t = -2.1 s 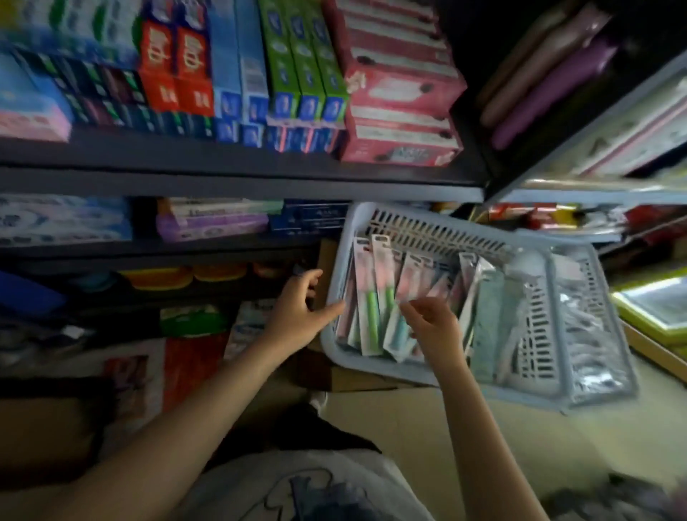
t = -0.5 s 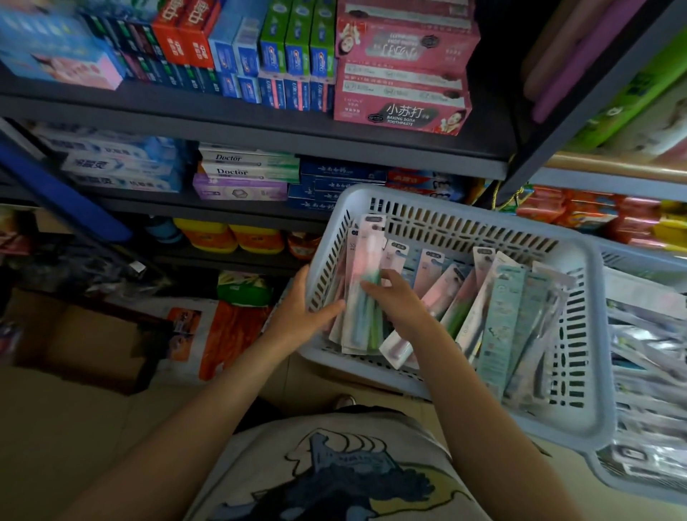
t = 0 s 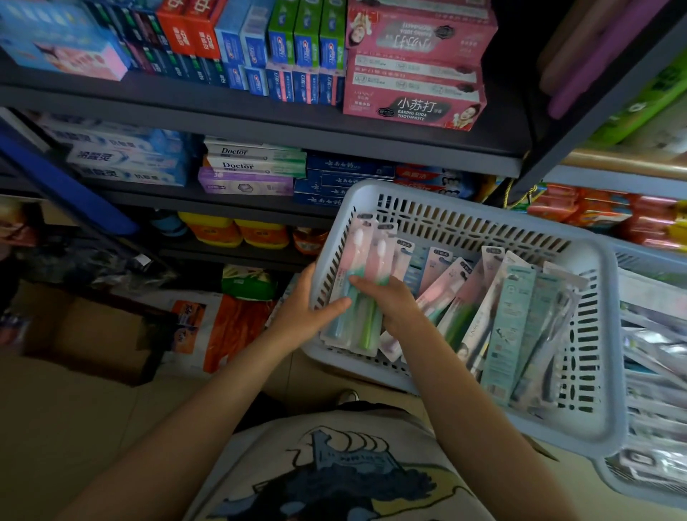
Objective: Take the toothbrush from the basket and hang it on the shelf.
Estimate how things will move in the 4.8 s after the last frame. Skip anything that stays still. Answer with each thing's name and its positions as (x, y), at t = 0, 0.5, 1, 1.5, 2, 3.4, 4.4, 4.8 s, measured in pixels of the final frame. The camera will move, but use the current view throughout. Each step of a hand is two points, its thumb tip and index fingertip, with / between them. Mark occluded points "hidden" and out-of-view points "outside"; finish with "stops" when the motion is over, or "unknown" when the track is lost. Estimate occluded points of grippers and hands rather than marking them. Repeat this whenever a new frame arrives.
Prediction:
green toothbrush in pastel pack: (374, 290) (371, 289) (383, 269) (369, 187) outside outside outside outside
blue toothbrush in pastel pack: (349, 281) (350, 270) (360, 255) (329, 144) outside outside outside outside
green toothbrush in pastel pack: hidden hidden hidden (296, 165) outside outside outside outside
left hand: (355, 298)/(326, 262) (338, 281)/(325, 262) (325, 254)/(318, 244) (342, 189)/(341, 161) outside outside outside outside
right hand: (346, 280)/(354, 280) (339, 279)/(341, 278) (346, 269)/(344, 262) (351, 166)/(328, 167) outside outside outside outside

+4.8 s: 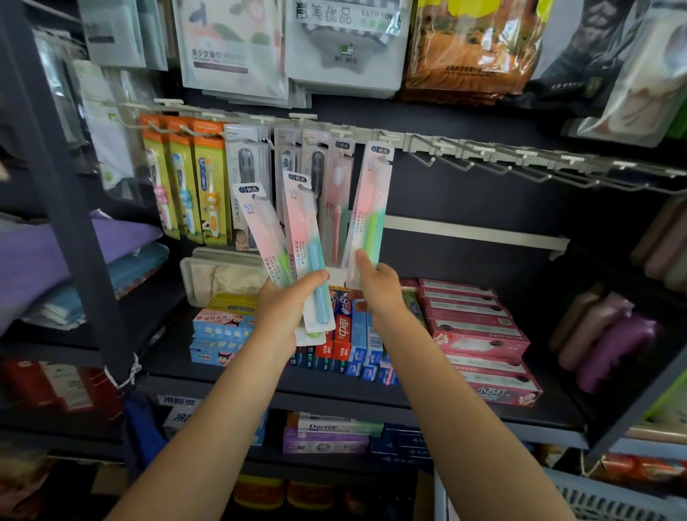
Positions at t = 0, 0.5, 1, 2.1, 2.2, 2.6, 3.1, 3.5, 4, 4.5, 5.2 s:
blue toothbrush in pastel pack: (308, 251) (323, 250) (333, 233) (332, 212) (332, 207) (330, 195) (330, 195) hidden hidden hidden hidden
green toothbrush in pastel pack: hidden hidden (291, 268) (276, 264) (272, 267) (270, 269) (330, 229) (343, 220) (329, 208) (336, 200) hidden
green toothbrush in pastel pack: (267, 249) (281, 250) (253, 242) (243, 237) (241, 238) (239, 244) (258, 254) (267, 251) (283, 271) (305, 242) (341, 219)
left hand: (327, 273)/(311, 261) (337, 279)/(321, 271) (305, 257)/(300, 256) (290, 256)/(290, 261) (286, 256)/(289, 263) (278, 267)/(279, 265) (277, 254)/(292, 270) (278, 254)/(288, 262) (282, 267)/(286, 270) (309, 254)/(315, 252) (345, 234)/(346, 241)
right hand: (359, 247)/(354, 266) (326, 290)/(333, 299) (338, 280)/(337, 280) (331, 251)/(326, 282) (328, 247)/(321, 276) (294, 289)/(290, 304) (334, 258)/(332, 262) (343, 246)/(342, 260) (320, 247)/(322, 276) (322, 265)/(316, 282) (343, 260)/(341, 274)

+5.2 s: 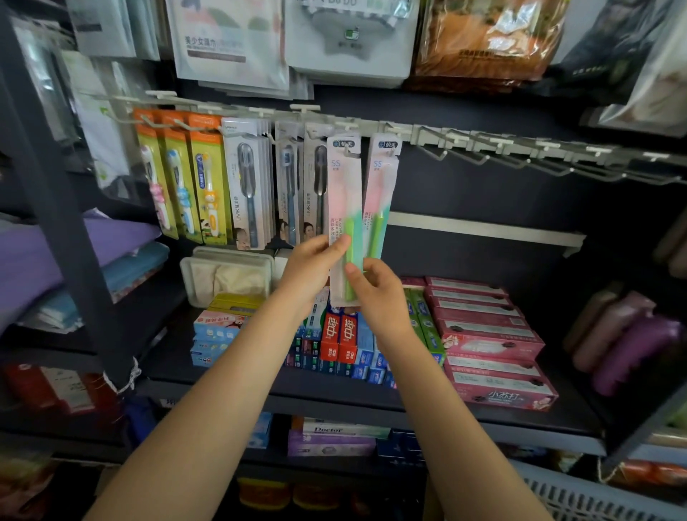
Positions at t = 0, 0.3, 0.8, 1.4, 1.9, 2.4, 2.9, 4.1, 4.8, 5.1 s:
green toothbrush in pastel pack: (346, 218) (340, 210) (341, 197) (341, 197) (341, 197) (341, 197) (341, 197) (341, 197) hidden hidden
purple toothbrush in pastel pack: hidden hidden hidden outside outside outside outside (262, 353) (331, 223) (337, 221)
blue toothbrush in pastel pack: hidden hidden hidden hidden hidden hidden hidden (222, 325) (262, 230) (274, 229)
coral toothbrush in pastel pack: hidden hidden hidden outside outside outside outside (171, 311) (217, 204) (235, 202)
left hand: (351, 234)/(351, 241) (331, 273)/(330, 277) (334, 313)/(332, 318) outside outside outside outside (224, 366)/(218, 338) (272, 266)/(255, 238) (285, 263)/(269, 236)
right hand: (348, 261)/(346, 276) (339, 280)/(333, 295) (360, 318)/(355, 339) outside outside outside outside (262, 332)/(265, 327) (335, 226)/(327, 229) (336, 218)/(334, 233)

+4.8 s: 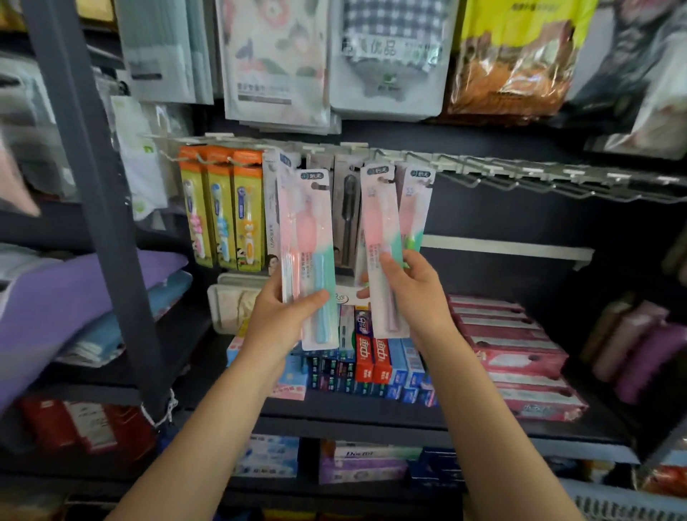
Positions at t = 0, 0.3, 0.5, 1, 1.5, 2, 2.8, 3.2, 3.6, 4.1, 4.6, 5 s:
purple toothbrush in pastel pack: (384, 249) (386, 246) (393, 248) (389, 240) (377, 241) (383, 221) stops
blue toothbrush in pastel pack: (318, 258) (334, 256) (340, 253) (334, 255) (326, 278) (373, 285) (487, 250) (491, 250) (500, 251) (483, 245) (476, 214) (476, 214)
coral toothbrush in pastel pack: (289, 236) (301, 234) (306, 231) (300, 233) (298, 260) (336, 263) (391, 256) (399, 256) (408, 254) (413, 269) (419, 276) (472, 270)
left hand: (327, 291)/(311, 265) (338, 288)/(322, 263) (342, 287)/(323, 261) (337, 290)/(319, 261) (329, 307)/(315, 283) (368, 314)/(353, 291) (395, 266)/(411, 270) (404, 266)/(419, 271) (411, 264)/(427, 269) (416, 284)/(417, 274) (419, 294)/(422, 294) (472, 291)/(478, 287)
right hand: (385, 251)/(376, 255) (384, 244)/(379, 257) (392, 240)/(388, 257) (386, 221)/(387, 253) (369, 282)/(366, 308) (377, 295)/(367, 306) (473, 234)/(459, 255) (477, 239)/(461, 256) (484, 239)/(468, 254) (455, 295)/(443, 314) (449, 297)/(441, 306) (476, 279)/(464, 285)

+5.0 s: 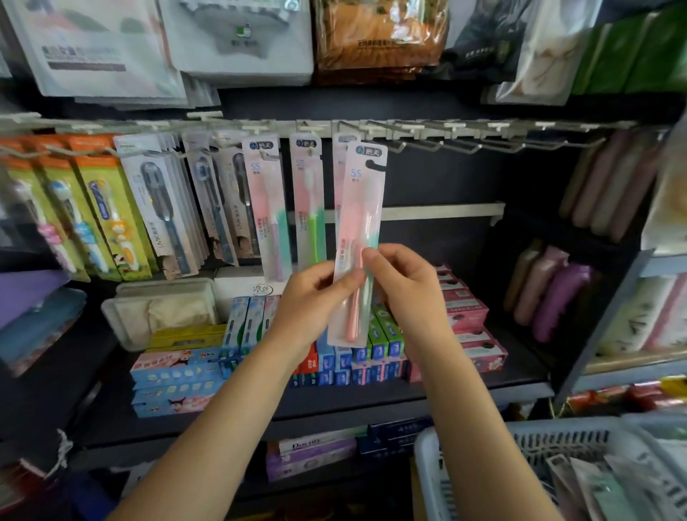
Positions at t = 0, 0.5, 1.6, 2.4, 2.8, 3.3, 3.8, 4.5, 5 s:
coral toothbrush in pastel pack: (357, 245) (356, 228) (354, 208) (346, 230) hidden hidden hidden hidden hidden
left hand: (363, 267)/(368, 262) (366, 230)/(370, 238) (349, 271)/(350, 277) (368, 392)/(371, 394) outside outside/(431, 500) outside/(427, 512) outside/(430, 516) outside/(431, 517)
right hand: (368, 253)/(359, 261) (368, 214)/(362, 239) (360, 271)/(351, 284) (410, 389)/(416, 401) outside outside/(529, 506) outside/(511, 516) outside outside

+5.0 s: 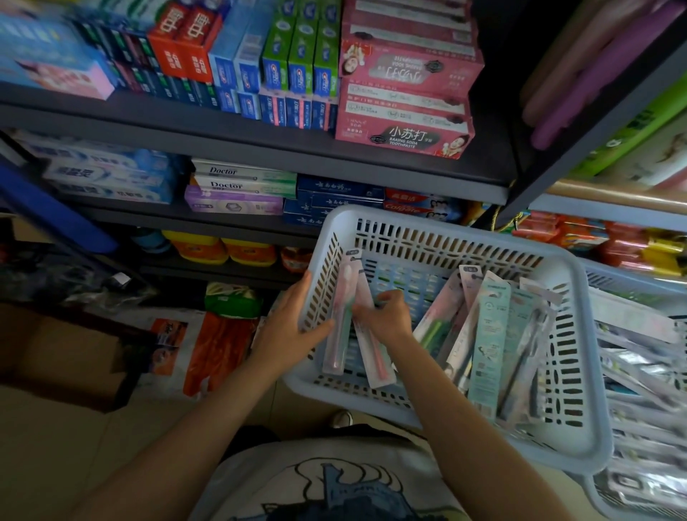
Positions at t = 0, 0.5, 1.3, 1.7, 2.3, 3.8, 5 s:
purple toothbrush in pastel pack: (341, 314) (333, 306) (404, 300) (426, 311) (410, 308) (360, 253) hidden
coral toothbrush in pastel pack: (370, 335) (336, 319) (472, 361) hidden hidden hidden hidden
yellow toothbrush pack with teal back: (489, 346) (489, 346) (489, 346) (489, 346) (451, 333) (394, 264) outside
yellow toothbrush pack with teal back: (518, 338) (518, 338) (518, 338) (516, 331) hidden (430, 276) hidden
left hand: (335, 318)/(308, 266) (323, 313)/(309, 270) (421, 299)/(430, 294) (450, 317)/(437, 306) (446, 311)/(420, 302) (407, 265)/(401, 254) outside
right hand: (352, 305)/(375, 299) (319, 292)/(344, 296) (413, 302)/(403, 304) (497, 339)/(513, 339) (453, 324)/(466, 316) (440, 248)/(423, 249) outside

